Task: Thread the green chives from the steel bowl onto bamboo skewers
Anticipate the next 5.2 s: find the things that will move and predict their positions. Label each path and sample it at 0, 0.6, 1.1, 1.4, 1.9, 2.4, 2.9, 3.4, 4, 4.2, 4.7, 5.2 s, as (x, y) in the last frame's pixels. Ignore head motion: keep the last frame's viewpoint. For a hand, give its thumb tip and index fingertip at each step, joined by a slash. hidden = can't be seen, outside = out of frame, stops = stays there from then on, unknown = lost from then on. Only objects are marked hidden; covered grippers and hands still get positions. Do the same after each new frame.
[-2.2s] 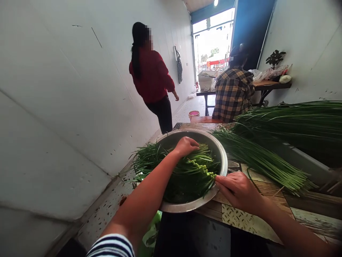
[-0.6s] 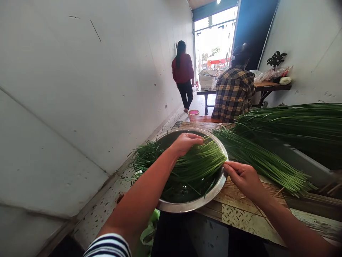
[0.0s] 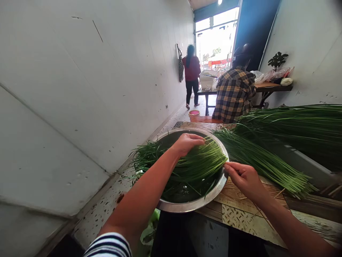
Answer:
left hand: (206, 143)/(204, 141) (206, 142)/(204, 140) (205, 142)/(204, 140) (205, 142)/(204, 140) (207, 143)/(205, 140) (210, 145)/(208, 143) (208, 140)/(207, 140) (209, 140)/(207, 141) (209, 141)/(206, 141) (209, 141)/(206, 141) (210, 143)/(207, 142) (210, 143)/(210, 145)
right hand: (225, 166)/(223, 176) (225, 166)/(223, 175) (225, 166)/(221, 174) (224, 166)/(220, 173) (225, 166)/(224, 176) (225, 165)/(225, 175) (225, 166)/(223, 175) (224, 166)/(219, 169) (224, 166)/(218, 168) (224, 165)/(218, 168) (223, 166)/(218, 170) (224, 165)/(220, 171)

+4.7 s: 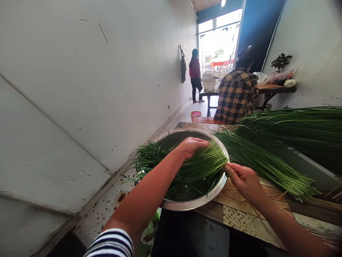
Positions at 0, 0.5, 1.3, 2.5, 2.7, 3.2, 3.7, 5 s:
bamboo skewer threaded with chives: (206, 162) (206, 163) (205, 158) (181, 139) (178, 136) (190, 109) (179, 96) (181, 71)
left hand: (212, 144)/(209, 143) (212, 144)/(212, 145) (214, 142)/(215, 144) (205, 153)/(207, 143) (203, 158)/(208, 154) (197, 161)/(210, 156) (222, 165)/(219, 153) (208, 154)/(211, 158)
right hand: (225, 167)/(220, 171) (225, 166)/(222, 172) (229, 162)/(223, 163) unknown

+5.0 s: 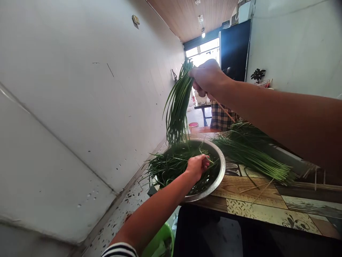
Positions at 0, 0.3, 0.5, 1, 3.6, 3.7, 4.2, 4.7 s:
bamboo skewer threaded with chives: (179, 98) (199, 113) (209, 121) (241, 147) stops
bamboo skewer: hidden hidden hidden hidden hidden (233, 153) (236, 148) (243, 163)
steel bowl: (189, 170) (189, 170) (189, 170) (189, 170) (189, 170) (189, 170) (195, 174) (196, 176)
loose bunch of green chives: (175, 165) (175, 165) (175, 165) (175, 165) (191, 178) (194, 182) (196, 175) (196, 175)
left hand: (207, 156)/(210, 159) (213, 172)/(213, 173) (205, 179)/(205, 174) (204, 185)/(205, 185) (212, 180)/(216, 175) (214, 167)/(214, 166) (212, 153)/(212, 148) (211, 153)/(210, 152)

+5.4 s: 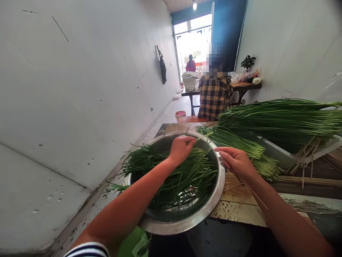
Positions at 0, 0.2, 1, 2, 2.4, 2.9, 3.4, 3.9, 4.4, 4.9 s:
bamboo skewer: (235, 170) (235, 169) (231, 161) (231, 169) (231, 169) (231, 169) (231, 169) (232, 169) (232, 170) (233, 171)
single green chive stalk: (194, 141) (200, 143) (203, 147) stops
left hand: (196, 141)/(197, 141) (199, 145)/(202, 143) (205, 147)/(206, 145) (205, 143)/(204, 142) (204, 143)/(204, 142) (203, 143)/(204, 142) (204, 143)/(205, 142) stops
right hand: (218, 150)/(213, 150) (219, 150)/(214, 148) (222, 150)/(216, 143) (218, 158)/(211, 155) (218, 157)/(212, 155) (219, 157)/(213, 153) (219, 157)/(212, 153) (219, 157)/(212, 152) (219, 157)/(212, 153) (218, 156)/(212, 157)

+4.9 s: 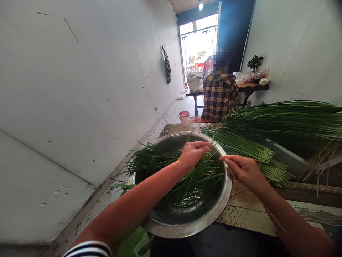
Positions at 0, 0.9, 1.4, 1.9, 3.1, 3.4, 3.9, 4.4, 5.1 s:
bamboo skewer: (240, 176) (241, 172) (244, 171) (246, 170) (239, 174) (238, 173) (238, 173) (239, 174) (239, 177)
single green chive stalk: (210, 146) (219, 155) (222, 156) (222, 157) (206, 145) (205, 144) (205, 143) (205, 143) (215, 158)
left hand: (211, 147)/(213, 145) (222, 158)/(224, 155) (225, 160)/(226, 156) (226, 158)/(226, 155) (205, 142)/(207, 140) (205, 141)/(207, 140) (205, 142)/(207, 140) (206, 142)/(207, 140) (219, 155)/(220, 154)

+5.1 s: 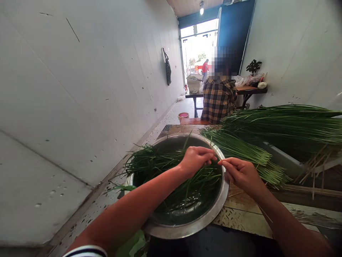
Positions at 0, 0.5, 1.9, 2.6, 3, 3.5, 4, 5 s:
loose bunch of green chives: (182, 183) (182, 183) (182, 183) (182, 183) (182, 183) (180, 177) (175, 174) (176, 165)
single green chive stalk: (214, 160) (202, 164) hidden hidden hidden hidden hidden hidden
single green chive stalk: hidden hidden hidden (194, 154) (196, 148) (198, 149) (148, 133) hidden
left hand: (218, 157)/(219, 156) (189, 179)/(190, 173) (202, 161)/(201, 156) (199, 152)/(200, 152) (203, 144)/(202, 145) (204, 145)/(203, 146) (177, 129)/(177, 129) (170, 175)/(176, 150)

